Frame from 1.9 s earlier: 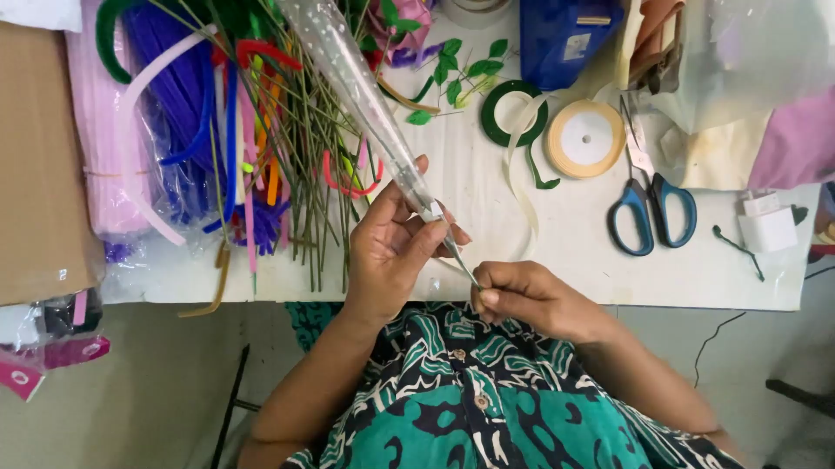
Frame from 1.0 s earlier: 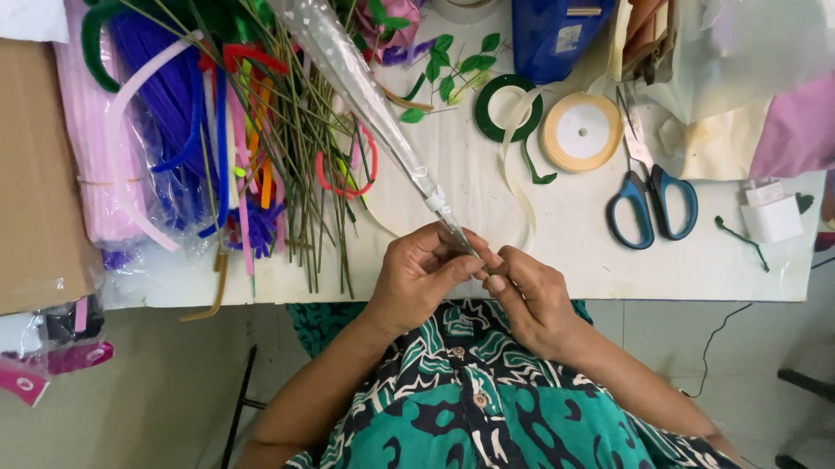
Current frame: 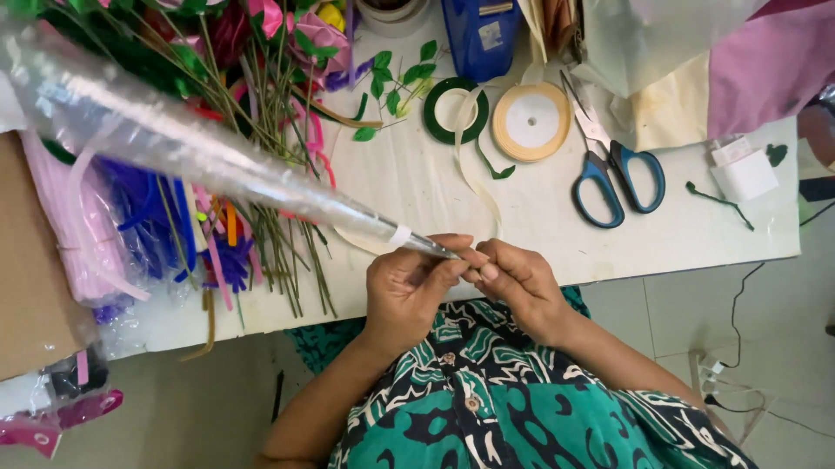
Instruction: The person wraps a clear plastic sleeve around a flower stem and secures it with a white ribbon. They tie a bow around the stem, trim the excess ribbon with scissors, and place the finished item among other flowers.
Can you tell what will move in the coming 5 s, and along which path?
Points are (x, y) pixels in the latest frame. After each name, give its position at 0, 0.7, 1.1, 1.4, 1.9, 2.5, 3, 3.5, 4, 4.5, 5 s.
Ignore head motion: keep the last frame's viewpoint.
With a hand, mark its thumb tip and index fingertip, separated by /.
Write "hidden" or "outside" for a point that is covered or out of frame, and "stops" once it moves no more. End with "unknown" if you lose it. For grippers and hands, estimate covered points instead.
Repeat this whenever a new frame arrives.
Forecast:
pink flower in clear dotted plastic sleeve: (183, 143) (208, 253) (240, 262) (298, 298) (211, 275) (165, 253) (155, 244) (166, 162) (149, 195) (151, 191) (183, 147)
small white tape strip: (401, 236) (365, 262) (364, 266) (368, 286) (390, 265) (384, 261) (381, 264) (377, 243) (361, 244) (381, 245) (402, 248)
left hand: (470, 262)/(475, 240) (448, 275)/(446, 244) (445, 268)/(439, 255) (445, 274)/(436, 267) (469, 277)/(456, 233) (473, 263)/(446, 224) (481, 278)/(443, 236) (479, 278)/(434, 243) (466, 265)/(417, 238) (471, 264)/(432, 241) (462, 272)/(435, 250)
right hand: (483, 263)/(479, 290) (484, 258)/(480, 275) (486, 263)/(478, 273) (492, 261)/(478, 276) (501, 253)/(505, 277) (491, 262)/(479, 272) (492, 273)/(485, 275) (479, 276)/(475, 280) (488, 248)/(467, 284) (484, 258)/(473, 272) (447, 263)/(436, 236)

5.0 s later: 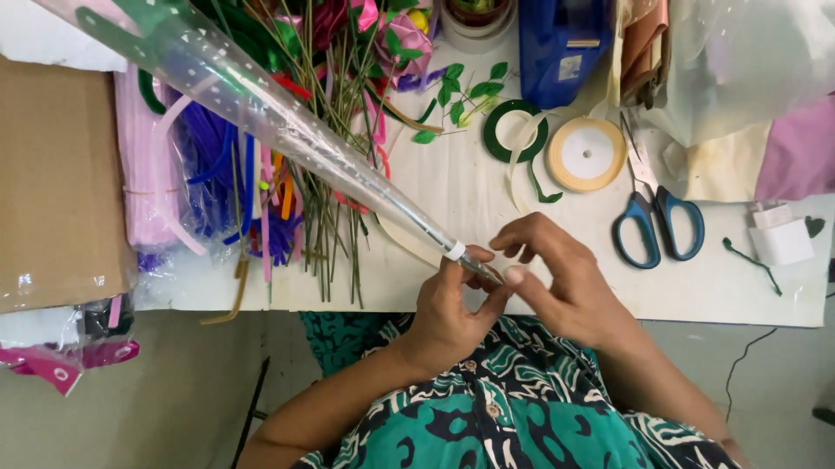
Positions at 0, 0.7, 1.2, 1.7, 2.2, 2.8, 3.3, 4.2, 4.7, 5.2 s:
pink flower in clear dotted plastic sleeve: (274, 117) (398, 92) (400, 111) (403, 120) (394, 123) (365, 128) (430, 133) (425, 132) (433, 132) (433, 130)
small white tape strip: (455, 250) (493, 241) (486, 259) (490, 267) (505, 274) (492, 277) (486, 288) (484, 288) stops
left hand: (509, 284)/(489, 257) (468, 260)/(464, 236) (478, 254)/(466, 220) (486, 260)/(471, 234) (476, 263)/(471, 220) (487, 267)/(485, 229) (492, 270)/(494, 239) (486, 268)/(487, 244) (490, 262)/(479, 261) (486, 263)/(473, 269)
right hand: (506, 272)/(494, 245) (499, 250)/(487, 259) (508, 259)/(504, 247) (489, 283)/(493, 271) (517, 283)/(502, 298) (498, 276)/(496, 277) (497, 285)/(499, 290) (498, 281)/(500, 290) (501, 283)/(495, 291) (508, 286)/(498, 292)

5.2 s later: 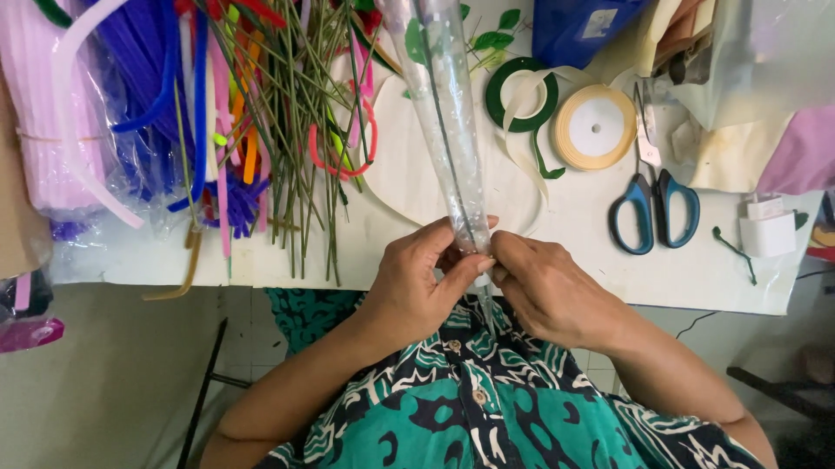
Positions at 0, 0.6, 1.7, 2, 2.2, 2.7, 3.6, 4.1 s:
pink flower in clear dotted plastic sleeve: (438, 85) (414, 92) (225, 323) (221, 317) (231, 264) (304, 125) (515, 75) (415, 140)
small white tape strip: (481, 279) (477, 286) (606, 239) (561, 121) stops
cream-white satin ribbon: (541, 211) (541, 211) (541, 211) (541, 211) (541, 211) (541, 211) (513, 243) (470, 222)
left hand: (495, 251)/(477, 256) (484, 266)/(491, 233) (445, 262)/(445, 255) (446, 263)/(448, 258) (457, 250)/(465, 242) (491, 250)/(494, 234) (457, 243)/(459, 238) (442, 224)/(448, 206)
right hand: (506, 271)/(495, 278) (497, 273)/(488, 288) (625, 227)/(611, 243) (627, 194)/(631, 211) (604, 210)/(605, 191) (532, 224)/(508, 206) (548, 144)/(532, 142) (490, 209)/(480, 210)

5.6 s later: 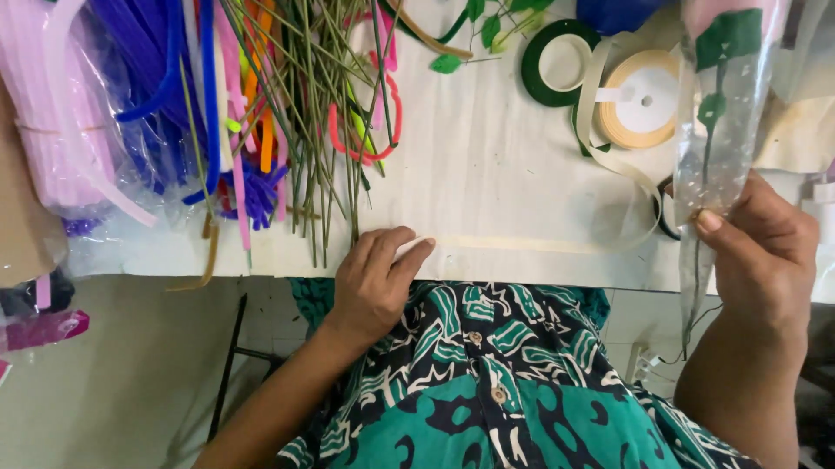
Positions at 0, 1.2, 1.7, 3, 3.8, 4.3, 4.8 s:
pink flower in clear dotted plastic sleeve: (715, 130) (528, 55) (506, 39) (495, 44) (500, 49) (510, 47) (496, 48)
cream-white satin ribbon: (561, 246) (478, 215) (455, 172) (497, 207) (521, 221) (526, 206) (521, 200)
left hand: (418, 242)/(427, 240) (413, 207)/(419, 224) (408, 189)/(410, 183) (462, 266)/(458, 252) (466, 249)/(459, 229) (471, 238)/(464, 206) (465, 236)/(464, 204)
right hand: (704, 218)/(695, 201) (523, 124)/(514, 121) (499, 113)/(493, 111) (486, 102)/(512, 119) (492, 109)/(497, 116) (500, 104)/(499, 110) (488, 106)/(489, 105)

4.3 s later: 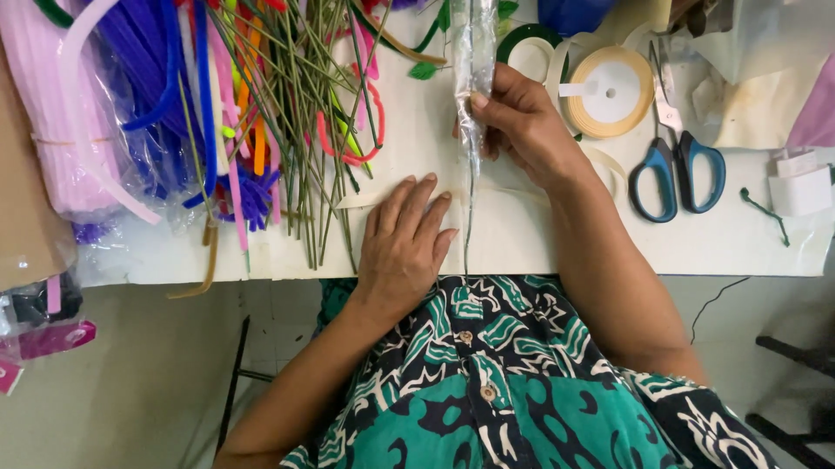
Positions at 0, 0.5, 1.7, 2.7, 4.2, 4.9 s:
cream-white satin ribbon: (502, 190) (496, 185) (496, 185) (482, 185) (485, 189) (479, 196)
left hand: (455, 227)/(447, 196) (449, 225)/(446, 195) (454, 201)/(446, 196) (471, 190)/(445, 190) (478, 200)/(436, 188) (466, 205)/(444, 205)
right hand: (470, 98)/(471, 105) (460, 101)/(462, 101) (455, 103)/(479, 114) (495, 187)/(498, 164) (507, 191)/(493, 186) (501, 193)/(486, 192)

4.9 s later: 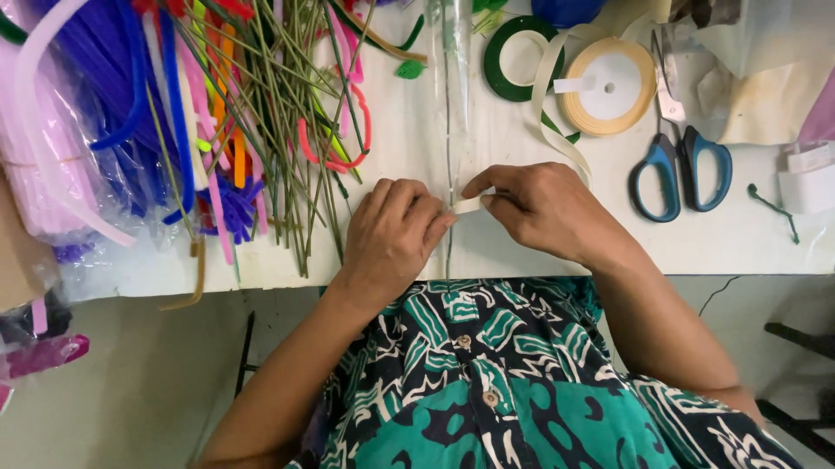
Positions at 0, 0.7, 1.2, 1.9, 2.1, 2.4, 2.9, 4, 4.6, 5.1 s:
pink flower in clear dotted plastic sleeve: (449, 52) (449, 52) (449, 52) (471, 40) (500, 42) (507, 32) stops
cream-white satin ribbon: (470, 205) (467, 206) (460, 198) (450, 185) (467, 187) (465, 183) (493, 195) (506, 207) (504, 212) (537, 172)
left hand: (457, 214)/(435, 213) (416, 214)/(408, 211) (395, 192)/(412, 177) (445, 182)/(437, 192) (466, 180)/(447, 200) (459, 178)/(428, 200) (484, 211)/(468, 223) (496, 212)/(509, 211) (491, 208)/(506, 197) (489, 223)/(494, 190)
right hand: (494, 200)/(479, 198) (488, 203)/(477, 203) (489, 200)/(464, 183) (500, 198)/(460, 181) (502, 202)/(473, 189) (502, 204)/(472, 183) (501, 204)/(472, 177) (540, 220)/(513, 162) (490, 265)/(499, 265) (557, 174)/(543, 201)

